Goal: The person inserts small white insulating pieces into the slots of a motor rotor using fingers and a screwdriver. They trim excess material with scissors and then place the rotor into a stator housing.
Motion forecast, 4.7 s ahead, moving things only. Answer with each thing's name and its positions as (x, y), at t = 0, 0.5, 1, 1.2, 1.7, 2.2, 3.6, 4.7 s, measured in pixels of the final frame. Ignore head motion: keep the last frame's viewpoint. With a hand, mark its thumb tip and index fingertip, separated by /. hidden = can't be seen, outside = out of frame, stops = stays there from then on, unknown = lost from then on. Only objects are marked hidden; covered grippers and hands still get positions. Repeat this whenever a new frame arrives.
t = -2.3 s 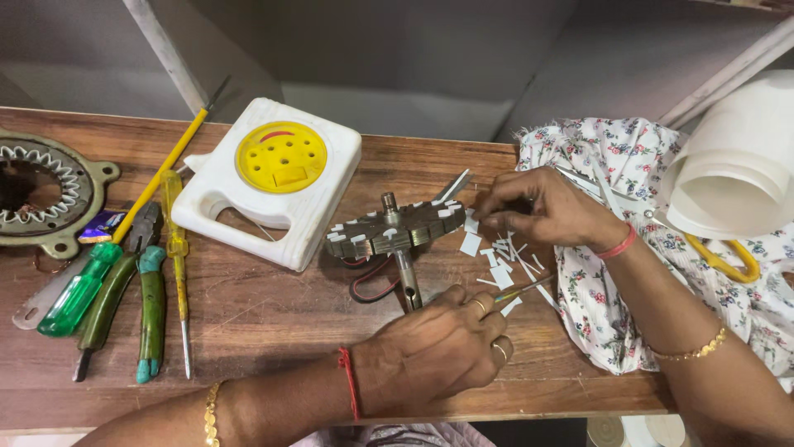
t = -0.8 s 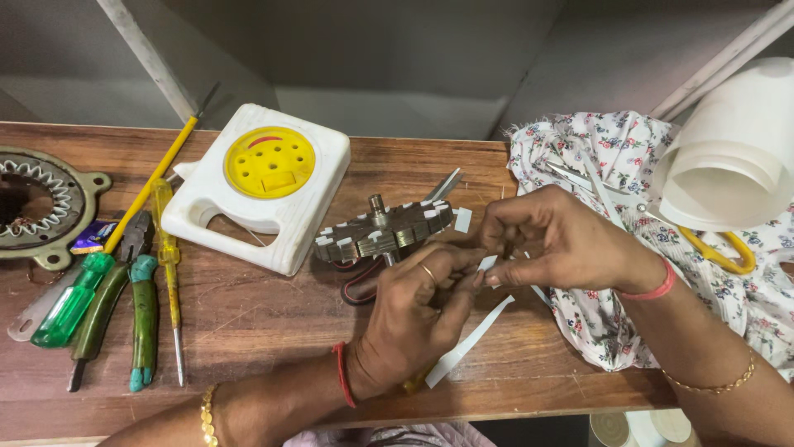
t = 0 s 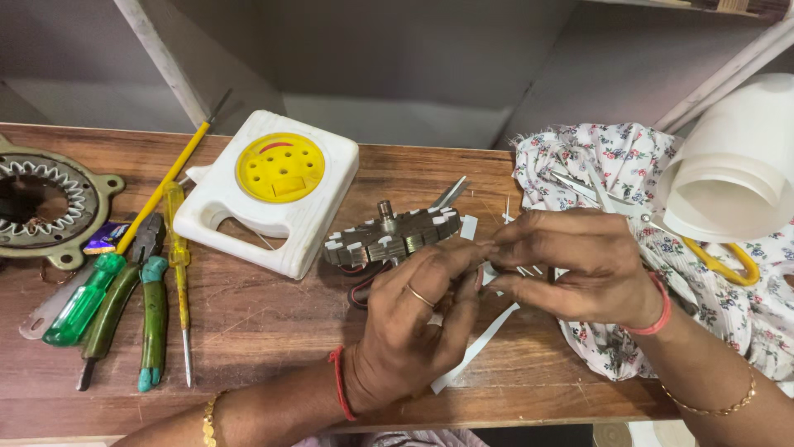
slotted metal rotor with shaft: (392, 237) (395, 245) (402, 191) (399, 186) (396, 187) stops
small white insulating piece: (488, 269) (477, 246) (456, 187) (432, 163) (421, 167) (418, 167) hidden hidden
left hand: (477, 276)/(481, 241) (377, 273)/(393, 212) (396, 200)/(392, 166) (395, 198)/(381, 184) (396, 204)/(373, 197) (393, 204)/(371, 196) (388, 208)/(371, 197) (387, 205)/(372, 191)
right hand: (501, 281)/(505, 257) (500, 252)/(486, 243) (466, 200)/(469, 195) (430, 172)/(438, 174) (421, 174)/(432, 176) (417, 170)/(436, 166) (412, 200)/(401, 173) (412, 199)/(397, 160)

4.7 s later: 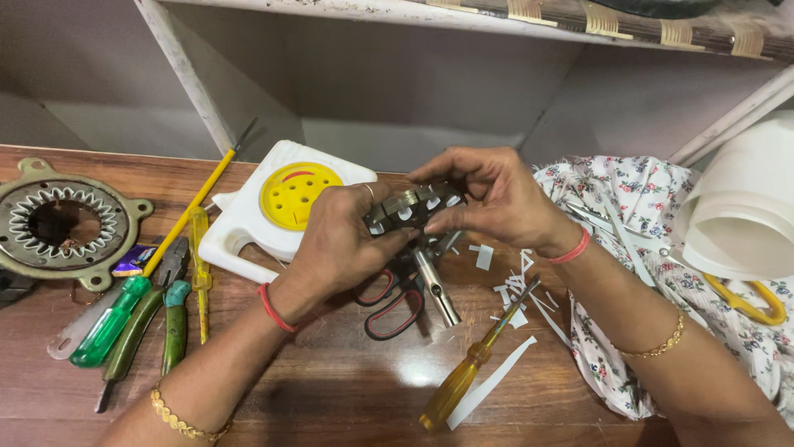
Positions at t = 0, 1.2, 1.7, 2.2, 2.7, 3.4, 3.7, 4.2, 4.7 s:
left hand: (407, 231)/(394, 217) (392, 214)/(375, 139) (399, 220)/(396, 155) (397, 224)/(399, 183) (398, 227)/(400, 192) (398, 230)/(401, 193) (398, 232)/(402, 193) (400, 232)/(404, 196) (402, 237)/(406, 200)
right hand: (433, 226)/(418, 188) (456, 220)/(449, 193) (463, 216)/(458, 182) (464, 209)/(463, 198) (465, 210)/(471, 207) (463, 206)/(460, 195) (466, 204)/(464, 195) (466, 199)/(465, 191) (461, 198)/(454, 178)

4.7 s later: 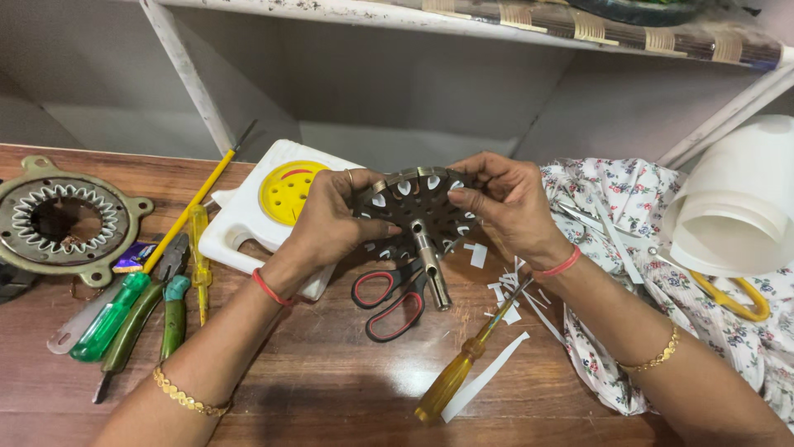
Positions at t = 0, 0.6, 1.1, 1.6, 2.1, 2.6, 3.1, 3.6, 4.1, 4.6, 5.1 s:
left hand: (395, 233)/(399, 196) (394, 226)/(398, 189) (393, 229)/(398, 185) (407, 237)/(405, 164) (420, 239)/(403, 148) (408, 221)/(395, 151) (403, 215)/(386, 155) stops
right hand: (452, 194)/(445, 175) (451, 190)/(446, 168) (455, 233)/(441, 189) (451, 217)/(444, 191) (451, 225)/(452, 204) (449, 227)/(444, 173) (454, 202)/(449, 179) (451, 196)/(450, 184) (464, 214)/(450, 171) (462, 202)/(459, 188) (458, 201)/(458, 192)

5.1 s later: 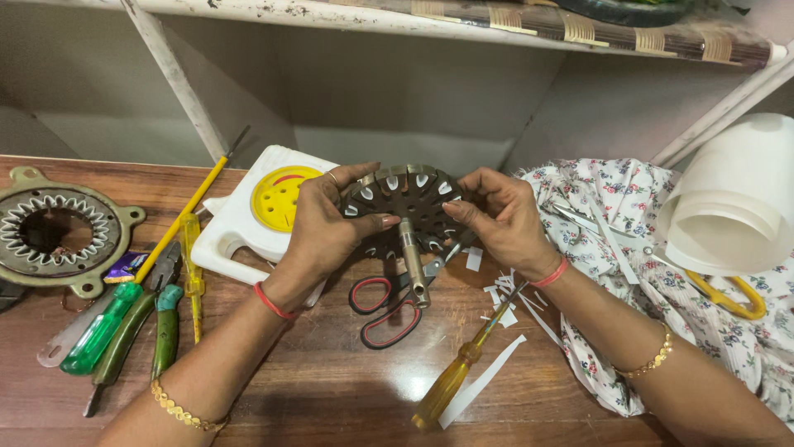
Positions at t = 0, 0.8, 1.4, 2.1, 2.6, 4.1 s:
slotted metal rotor with shaft: (402, 214) (402, 212) (404, 211) (405, 212) (417, 219) (402, 219)
left hand: (392, 219)/(376, 167) (391, 219)/(376, 169) (391, 220)/(378, 168) (393, 220)/(380, 167) (404, 241)/(382, 150) (397, 223)/(388, 209)
right hand: (450, 207)/(450, 198) (447, 218)/(445, 191) (449, 224)/(448, 207) (449, 231)/(443, 211) (469, 217)/(476, 205) (432, 220)/(437, 200)

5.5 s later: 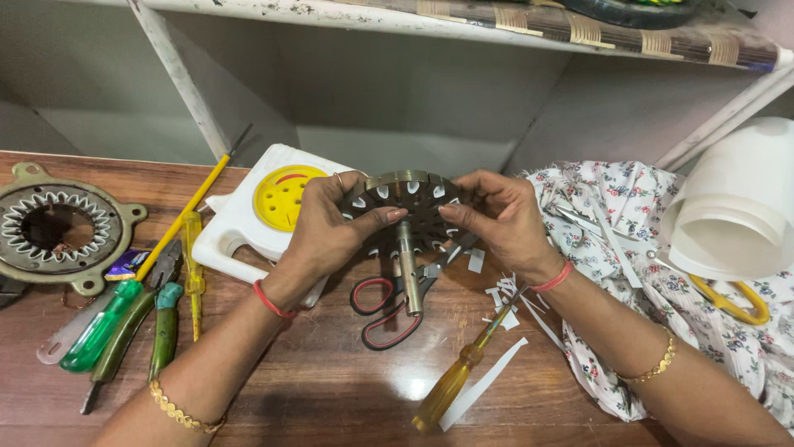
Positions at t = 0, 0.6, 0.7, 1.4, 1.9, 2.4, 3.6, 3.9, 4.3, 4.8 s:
slotted metal rotor with shaft: (402, 215) (401, 216) (402, 216) (402, 213) (402, 214) (399, 212) (395, 198) (392, 193) (400, 190) (395, 203)
left hand: (398, 214)/(383, 213) (398, 213)/(384, 208) (398, 215)/(385, 212) (396, 213)/(384, 206) (399, 214)/(387, 210) (397, 209)/(388, 203) (388, 193)/(381, 188) (389, 190)/(376, 182) (401, 182)/(384, 183) (431, 234)/(376, 220)
right hand: (446, 210)/(443, 194) (450, 209)/(444, 198) (453, 205)/(447, 197) (445, 208)/(443, 199) (454, 227)/(452, 212) (445, 227)/(454, 218) (440, 226)/(432, 208) (437, 216)/(428, 173) (417, 187)/(449, 113) (452, 236)/(444, 222)

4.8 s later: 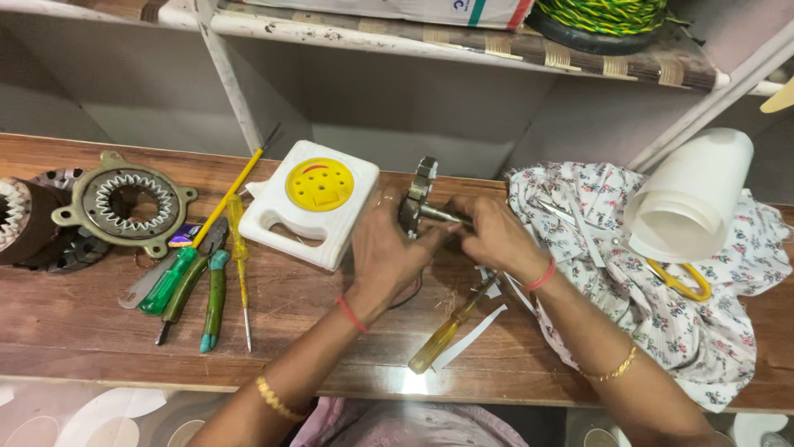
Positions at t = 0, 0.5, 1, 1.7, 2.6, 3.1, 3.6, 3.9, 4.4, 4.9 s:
slotted metal rotor with shaft: (418, 201) (432, 215) (432, 220) (431, 212) stops
small round stator with white liners: (15, 215) (15, 215) (15, 215) (15, 215) (15, 215) (15, 215) (15, 215) (20, 191) (290, 310) (315, 306)
left hand: (446, 225)/(405, 213) (420, 216)/(420, 208) (413, 224)/(408, 221) (393, 226)/(387, 225) (105, 197)/(84, 159) unknown
right hand: (461, 229)/(455, 218) (461, 218)/(457, 203) (459, 223)/(460, 205) (458, 221)/(461, 206) (455, 219)/(455, 203) (453, 218)/(455, 203) (454, 218)/(456, 204) (453, 218)/(455, 203) (454, 221)/(457, 209) (458, 222)/(462, 209)

